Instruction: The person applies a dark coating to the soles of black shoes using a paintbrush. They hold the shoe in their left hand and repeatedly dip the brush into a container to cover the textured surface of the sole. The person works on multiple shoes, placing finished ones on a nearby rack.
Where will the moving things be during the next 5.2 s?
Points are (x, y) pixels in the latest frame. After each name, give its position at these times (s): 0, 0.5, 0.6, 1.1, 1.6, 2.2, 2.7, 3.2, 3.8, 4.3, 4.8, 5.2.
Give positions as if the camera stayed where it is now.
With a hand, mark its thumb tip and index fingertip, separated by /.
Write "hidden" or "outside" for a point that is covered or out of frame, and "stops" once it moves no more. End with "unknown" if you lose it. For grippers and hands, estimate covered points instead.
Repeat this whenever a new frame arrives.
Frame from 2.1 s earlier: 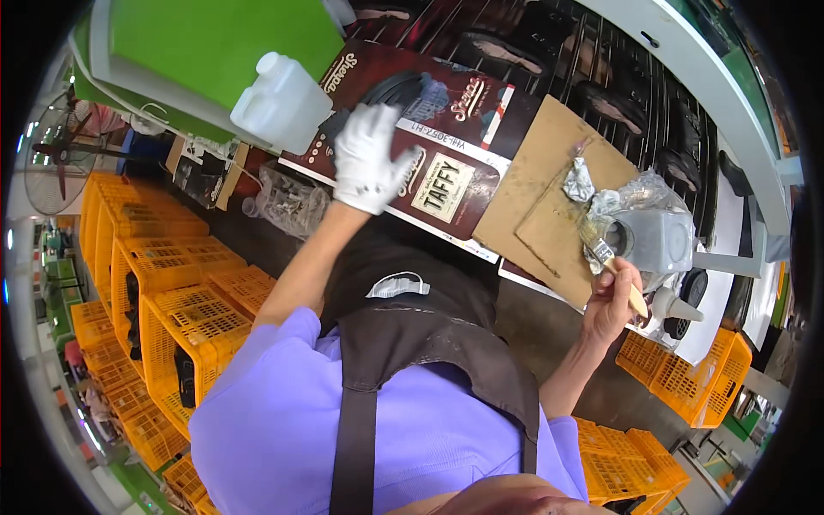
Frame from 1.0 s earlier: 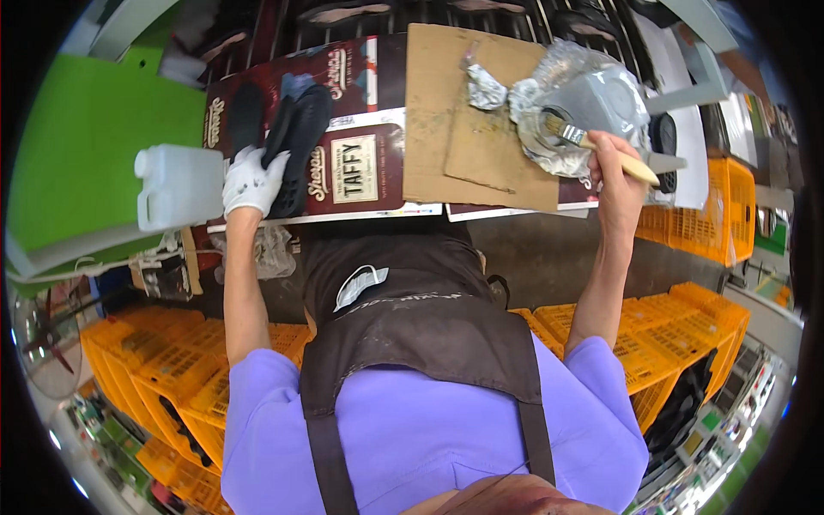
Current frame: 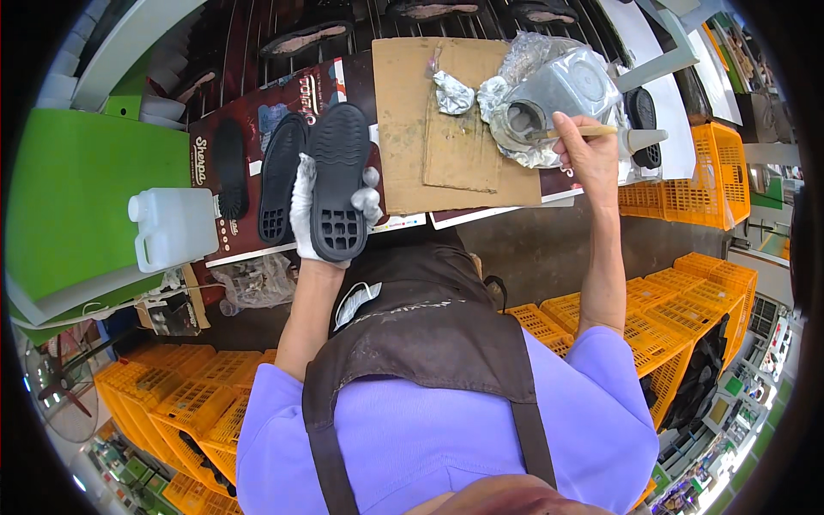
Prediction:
wooden-handled paintbrush: (573, 133) (576, 147) (583, 145) (552, 161) (452, 191) (509, 154) (455, 189) (424, 208) (446, 150) (452, 128) (435, 166) (425, 189)
black rubber shoe sole: (340, 180) (382, 154) (380, 139) (374, 147) (390, 162) (383, 167) (403, 163) (420, 160) (430, 194) (404, 189) (389, 182) (369, 162)
left hand: (304, 158)/(361, 149) (336, 142)/(401, 145) (368, 143)/(402, 128) (449, 153)/(421, 98) (449, 177)/(420, 114) (449, 177)/(440, 129) (438, 152)/(445, 120) (439, 176)/(449, 168) (448, 257)/(465, 223) (371, 198)/(420, 193) (349, 182)/(397, 177) (330, 160)/(372, 144)
right hand: (556, 118)/(556, 131) (573, 156)/(564, 147) (582, 151)/(574, 143) (586, 176)/(555, 143) (436, 207)/(440, 180) (506, 150)/(502, 136) (438, 193)/(442, 172) (406, 213)/(403, 194) (436, 153)/(424, 145) (445, 122)/(431, 123) (424, 167)/(413, 162) (414, 192)/(403, 186)

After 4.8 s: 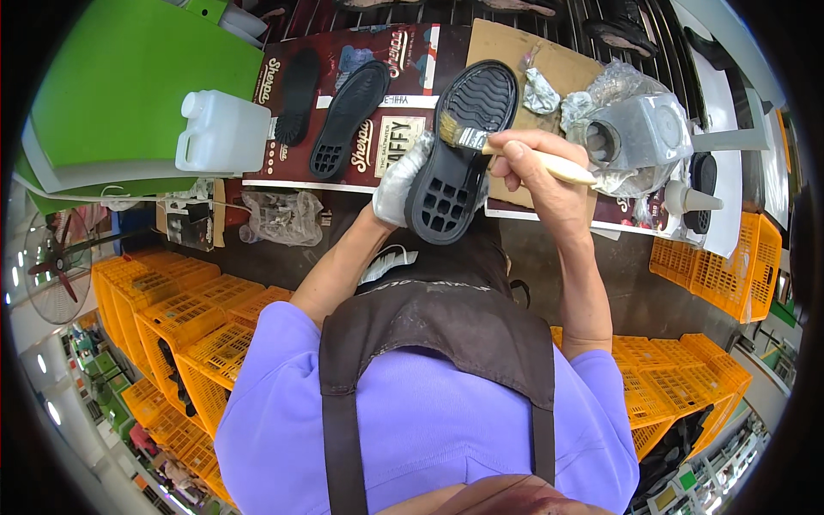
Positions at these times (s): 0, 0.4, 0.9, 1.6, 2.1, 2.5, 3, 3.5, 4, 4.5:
wooden-handled paintbrush: (515, 149) (499, 168) (499, 173) (498, 188) (517, 199) (601, 159) (532, 176) (463, 190) (486, 139) (530, 137)
black rubber shoe sole: (461, 152) (447, 128) (449, 138) (480, 175) (471, 199) (459, 131) (441, 150) (461, 154) (468, 187) (448, 155)
left hand: (421, 139)/(470, 150) (408, 112)/(455, 111) (426, 110)/(459, 107) (460, 144)/(485, 162) (455, 165)/(479, 181) (460, 129)/(481, 128) (510, 171)/(507, 168) (490, 179)/(474, 189) (482, 251)/(503, 210) (430, 153)/(463, 155)
right hand: (506, 147)/(495, 139) (489, 166)/(479, 158) (492, 170)/(479, 164) (506, 205)/(488, 191) (533, 221)/(510, 212) (617, 170)/(595, 154) (540, 168)/(523, 155) (451, 180)/(436, 173) (471, 139)/(461, 143) (530, 137)/(516, 130)

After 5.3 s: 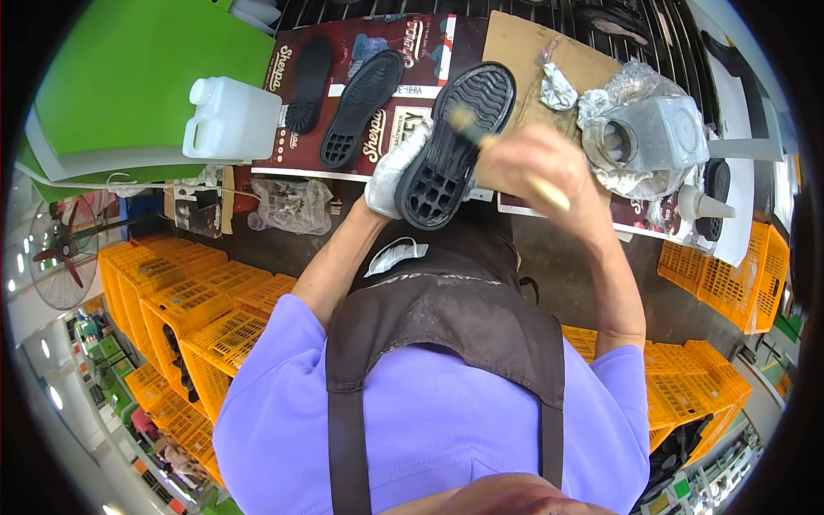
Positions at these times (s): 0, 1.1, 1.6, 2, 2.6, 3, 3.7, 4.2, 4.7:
wooden-handled paintbrush: (510, 157) (515, 167) (526, 150) (539, 158) (547, 145) (555, 192) (623, 173) (641, 176) (646, 187)
black rubber shoe sole: (455, 145) (450, 125) (444, 110) (401, 100) (438, 185) (433, 158) (428, 84) (493, 133) hidden
left hand: (412, 126)/(459, 130) (416, 116)/(461, 119) (445, 126)/(451, 109) (450, 141)/(445, 101) (452, 153)/(456, 126) (448, 109)/(459, 84) (435, 111)/(443, 48) (442, 122)/(500, 136) unknown
right hand: (502, 171)/(492, 153) (504, 177)/(497, 165) (509, 150)/(509, 142) (524, 158)/(527, 153) (519, 126)/(521, 144) (567, 162)/(548, 181) (654, 159)/(640, 167) (660, 168)/(648, 171) (665, 172)/(649, 178)

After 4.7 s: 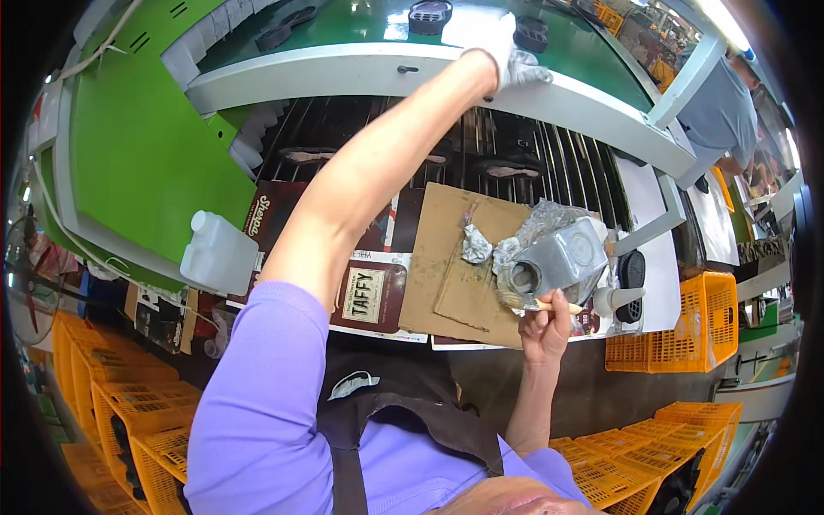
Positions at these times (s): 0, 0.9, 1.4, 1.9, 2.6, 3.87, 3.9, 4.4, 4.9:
wooden-handled paintbrush: (546, 306) (521, 306) (534, 285) (556, 296) (564, 296) (506, 300) (510, 299) (466, 318) (446, 322)
black rubber shoe sole: (330, 265) (326, 255) (337, 258) (413, 279) (407, 260) (425, 287) (425, 288) (434, 290) (443, 296)
left hand: (518, 20)/(534, 35) (325, 278)/(305, 244) (324, 250)/(346, 258) (387, 261)/(421, 259) (436, 290)/(428, 242) (465, 305)/(464, 271) (465, 305)/(464, 272) (469, 312)/(459, 268) (462, 326)/(460, 312)
right hand: (561, 290)/(547, 300) (517, 301)/(514, 299) (528, 280)/(531, 279) (548, 284)/(546, 294) (562, 296)/(559, 291) (505, 297)/(504, 287) (509, 296)/(508, 286) (453, 315)/(462, 305) (440, 317)/(438, 306)

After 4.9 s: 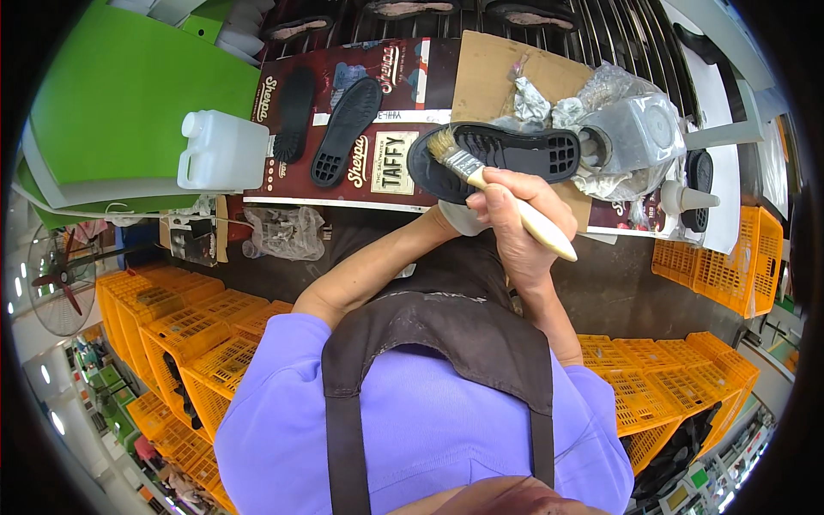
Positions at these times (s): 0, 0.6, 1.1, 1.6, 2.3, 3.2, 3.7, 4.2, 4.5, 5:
wooden-handled paintbrush: (500, 194) (518, 179) (535, 147) (520, 156) (489, 185) (492, 198) (504, 203) (583, 176) (550, 183) (477, 193)
black rubber shoe sole: (494, 158) (493, 185) (488, 200) (466, 180) (439, 146) (467, 196) (467, 216) (435, 145) (424, 161) (458, 173)
left hand: (517, 199)/(514, 182) (515, 241)/(526, 216) (478, 250)/(494, 233) (430, 169)/(473, 176) (408, 134)/(447, 132) (464, 166)/(485, 195) (465, 187)/(474, 212) (470, 154)/(468, 122) (502, 178)/(479, 124) (491, 208)/(478, 208)
right hand: (492, 187)/(488, 172) (504, 178)/(502, 161) (525, 143)/(518, 135) (512, 149)/(505, 144) (481, 177)/(471, 174) (495, 197)/(480, 192) (512, 215)/(500, 206) (609, 176)/(588, 168) (554, 175)/(547, 169) (465, 182)/(457, 175)

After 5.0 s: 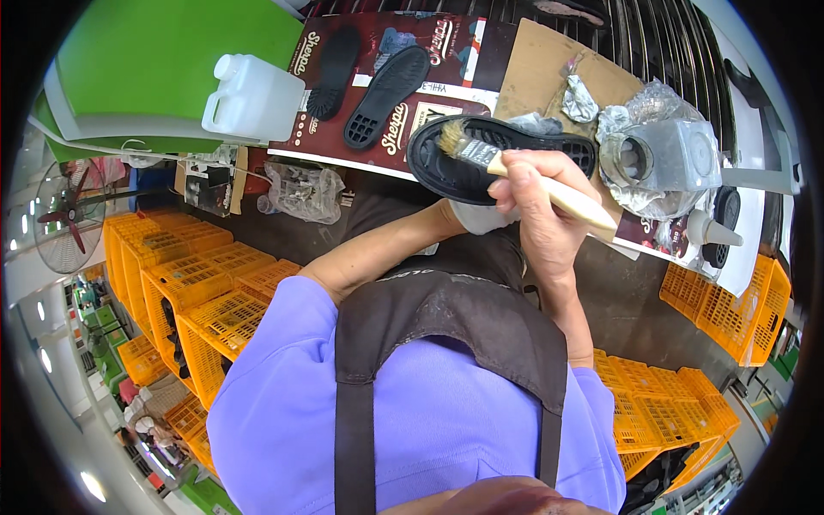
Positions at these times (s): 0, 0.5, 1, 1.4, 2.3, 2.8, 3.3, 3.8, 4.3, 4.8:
wooden-handled paintbrush: (525, 179) (545, 137) (547, 169) (539, 165) (565, 150) (576, 136) (563, 142) (562, 171) (568, 161) (552, 205)
black rubber shoe sole: (500, 157) (511, 186) (499, 172) (487, 142) (494, 151) (491, 152) (490, 116) (434, 101) (447, 187) (459, 174)
left hand: (528, 198)/(514, 196) (511, 250)/(538, 213) (490, 215)/(516, 186) (449, 120)/(499, 139) (457, 125)/(505, 146) (458, 124)/(502, 146) (467, 129)/(484, 123) (490, 167)/(478, 96) (474, 158)/(483, 123) (476, 141)/(483, 117)
right hand: (515, 165)/(507, 156) (528, 137)/(520, 132) (547, 166)/(539, 165) (529, 178)/(525, 160) (548, 162)/(542, 143) (559, 140)/(555, 126) (544, 139)/(543, 132) (549, 172)/(543, 163) (540, 145)/(540, 159) (545, 174)/(533, 201)

